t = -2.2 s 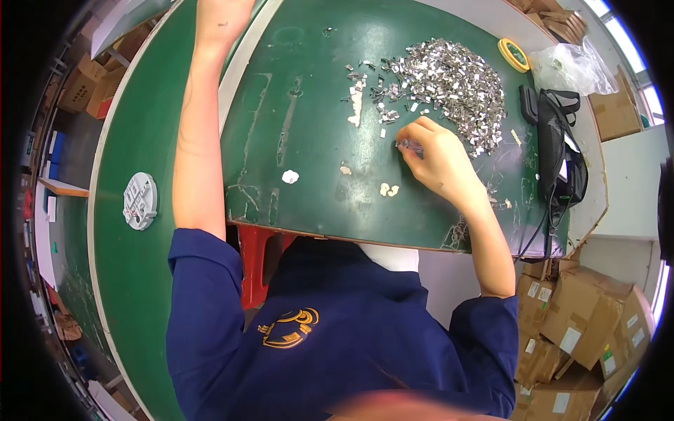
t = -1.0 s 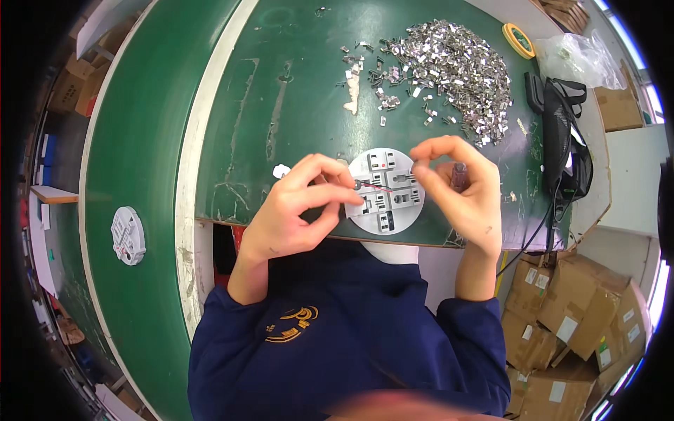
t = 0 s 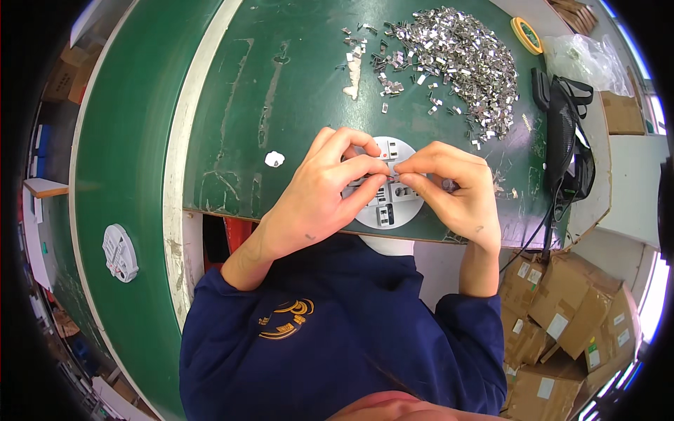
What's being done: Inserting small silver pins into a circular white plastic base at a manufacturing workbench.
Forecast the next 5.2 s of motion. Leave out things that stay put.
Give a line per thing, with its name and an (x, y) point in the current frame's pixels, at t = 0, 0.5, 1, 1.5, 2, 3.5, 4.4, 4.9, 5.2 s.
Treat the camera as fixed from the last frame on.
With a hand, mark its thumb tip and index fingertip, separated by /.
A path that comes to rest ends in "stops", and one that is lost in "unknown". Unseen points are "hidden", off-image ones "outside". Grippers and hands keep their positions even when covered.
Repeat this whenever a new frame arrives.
small purple-handled screwdriver: (449, 184) (441, 182) (408, 194) (400, 198) (497, 159) (414, 114) (449, 210) (439, 207) (433, 206)
small silver pin: (393, 173) (390, 170) (376, 170) (374, 172) hidden hidden hidden hidden hidden
small silver pin: hidden hidden hidden hidden hidden (390, 111) (395, 184) (388, 183) (384, 181)
right hand: (404, 179)/(400, 169) (402, 173)/(401, 163) (393, 176)/(388, 168) (394, 178)/(384, 171) (467, 125)/(459, 184) (401, 115)/(392, 102) (404, 191)/(405, 185) (402, 190)/(401, 183) (396, 185)/(395, 178)

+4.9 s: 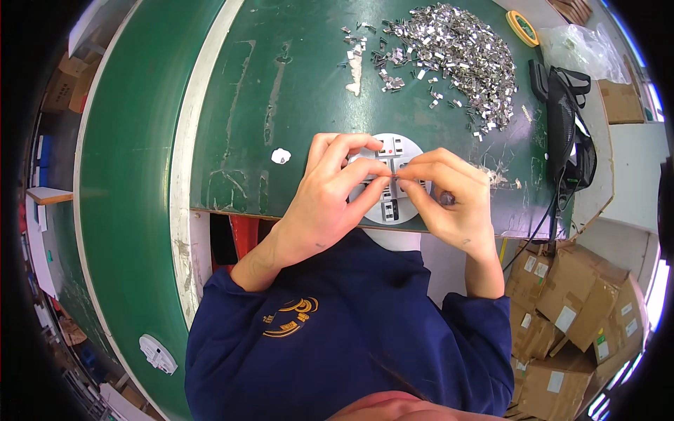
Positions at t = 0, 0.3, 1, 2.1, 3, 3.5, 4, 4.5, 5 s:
round white plastic base: (389, 179) (387, 179) (386, 179) (387, 180) (379, 178) (129, 143) (120, 188) stops
small purple-handled screwdriver: (445, 198) (439, 197) (429, 193) (447, 173) (500, 197) (497, 209) (470, 239) (410, 218) (397, 92)
left hand: (380, 182)/(384, 173) (375, 181)/(378, 173) (371, 181)/(370, 171) (373, 197)/(372, 150) (379, 221)/(373, 129) (172, 114)/(127, 128) outside outside outside
right hand: (408, 183)/(407, 175) (402, 178)/(401, 171) (400, 178)/(396, 171) (411, 162)/(423, 177) (479, 160)/(453, 202) (479, 180)/(459, 210) (435, 201)/(446, 220) (384, 176)/(405, 194) (395, 98)/(392, 84)

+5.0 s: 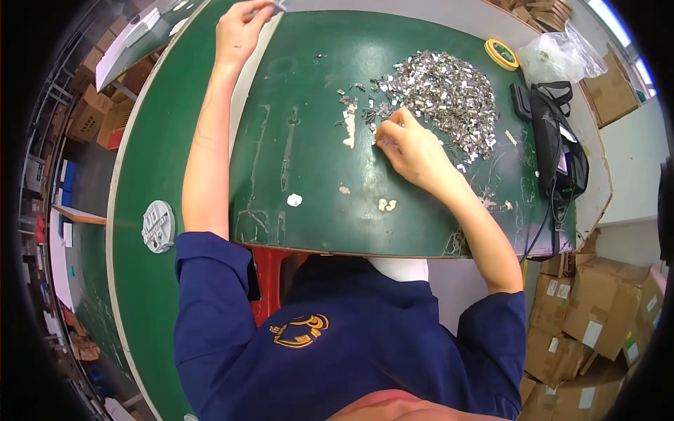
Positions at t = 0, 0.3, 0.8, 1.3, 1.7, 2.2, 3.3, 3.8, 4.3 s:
round white plastic base: (274, 4) (340, 53) (373, 233) (380, 226) (383, 215) (382, 218) (386, 223) stops
small purple-handled screwdriver: (386, 140) (393, 141) (410, 149) (447, 182) (449, 210) (417, 234) (442, 207) (436, 214) (414, 233)
small silver pin: hidden hidden hidden hidden (408, 205) hidden (398, 210) (395, 210) (388, 214)
left hand: (266, 10)/(266, 2) (300, 59)/(309, 47) (329, 232)/(345, 228) (373, 239)/(381, 203) (383, 220)/(376, 188) (378, 209)/(381, 200) (386, 220)/(391, 209) (382, 221)/(386, 210) (378, 220)/(382, 209)
right hand: (385, 146)/(382, 134) (389, 142)/(386, 131) (400, 151)/(401, 143) (409, 185)/(405, 173) (415, 210)/(414, 202) (388, 229)/(385, 220) (406, 210)/(405, 208) (403, 215)/(404, 209) (396, 218)/(394, 212)

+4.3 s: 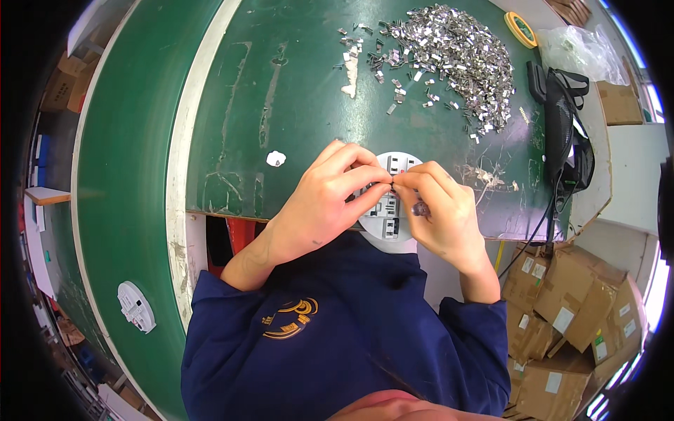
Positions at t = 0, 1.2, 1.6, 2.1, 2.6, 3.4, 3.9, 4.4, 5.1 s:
small purple-handled screwdriver: (420, 208) (464, 180) (425, 110) (465, 172) (465, 202) (455, 219) (445, 215) (442, 215) (431, 206)
small silver pin: hidden hidden hidden (395, 160) (402, 175) (403, 187) (399, 185) (399, 184) (392, 180)
left hand: (378, 189)/(385, 177) (390, 242)/(390, 154) (388, 231)/(382, 143) (381, 187)/(380, 151) (376, 175)/(389, 160) (379, 185)/(389, 173) (380, 184)/(384, 173) (381, 183)/(384, 173) (378, 183)/(378, 173)
right hand: (400, 188)/(400, 181) (445, 138)/(436, 195) (407, 109)/(400, 93) (401, 167)/(405, 156) (407, 184)/(410, 174) (409, 198)/(417, 188) (404, 192)/(413, 186) (403, 193)/(412, 187) (406, 185)/(406, 176)

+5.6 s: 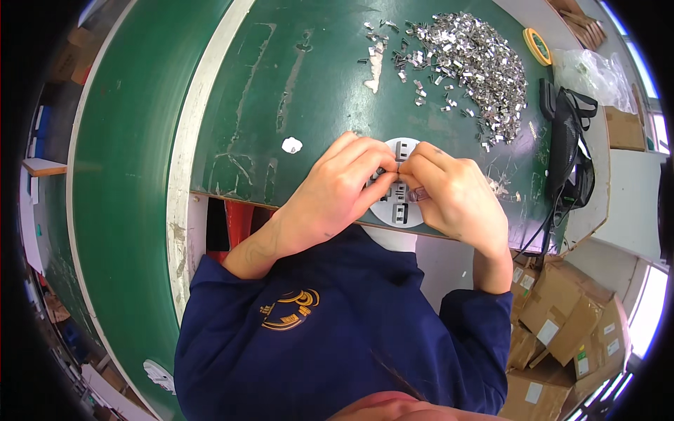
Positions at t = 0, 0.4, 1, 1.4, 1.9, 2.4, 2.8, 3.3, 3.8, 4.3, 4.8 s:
round white plastic base: (400, 183) (400, 184) (401, 183) (402, 184) (404, 186) (264, 90) (115, 117) stops
round white plastic base: hidden hidden hidden hidden hidden hidden outside outside outside outside (489, 139)
small purple-handled screwdriver: (418, 195) (429, 186) (422, 198) (517, 206) (475, 199) (527, 211) (509, 222) (440, 248) (436, 212) (450, 121) (457, 145)
left hand: (389, 178)/(390, 168) (390, 177)/(390, 167) (388, 173)/(391, 166) (394, 210)/(400, 135) (395, 226)/(401, 138) (279, 124)/(215, 61) (222, 42)/(176, 34) outside outside outside (348, 137)/(381, 136)
right hand: (418, 181)/(414, 176) (420, 181)/(414, 174) (408, 184)/(412, 181) (472, 170)/(469, 207) (478, 161)/(439, 196) (525, 172)/(495, 208) (490, 191)/(473, 224) (440, 201)/(449, 224) (416, 172)/(435, 197) (444, 119)/(439, 102) (437, 120)/(436, 106)

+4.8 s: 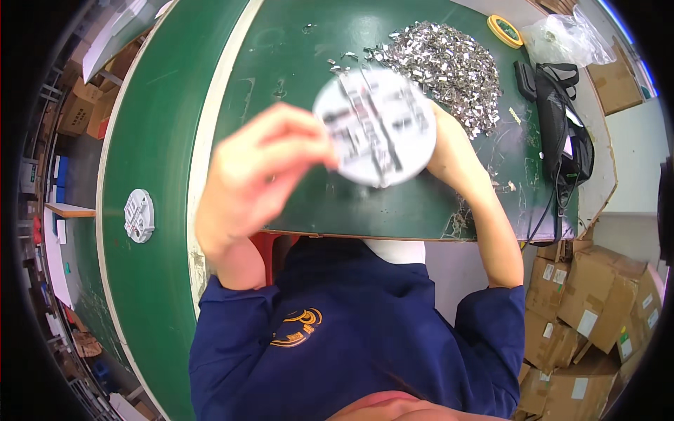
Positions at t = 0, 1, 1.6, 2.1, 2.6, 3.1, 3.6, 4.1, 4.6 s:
round white plastic base: (374, 127) (381, 202) (380, 203) (377, 203) (375, 202) (376, 203) (380, 204) (377, 202) (371, 197)
small purple-handled screwdriver: (429, 147) (449, 200) (439, 196) (424, 207) (406, 216) (454, 184) (443, 162) hidden hidden
small silver pin: hidden (393, 194) (390, 190) (383, 190) (377, 192) hidden hidden hidden hidden
left hand: (308, 162)/(328, 155) (376, 199)/(386, 190) (378, 198)/(384, 189) (369, 197)/(374, 187) (366, 198)/(370, 189) (379, 232)/(373, 168) (385, 248)/(371, 166) (385, 244)/(369, 163) (373, 195)/(353, 143)
right hand: (408, 129)/(405, 117) (406, 200)/(403, 192) (400, 192)/(397, 184) (393, 195)/(394, 188) (390, 200)/(386, 192) (403, 169)/(420, 197) (414, 127)/(416, 189) (431, 120)/(425, 165) (390, 149)/(387, 139)

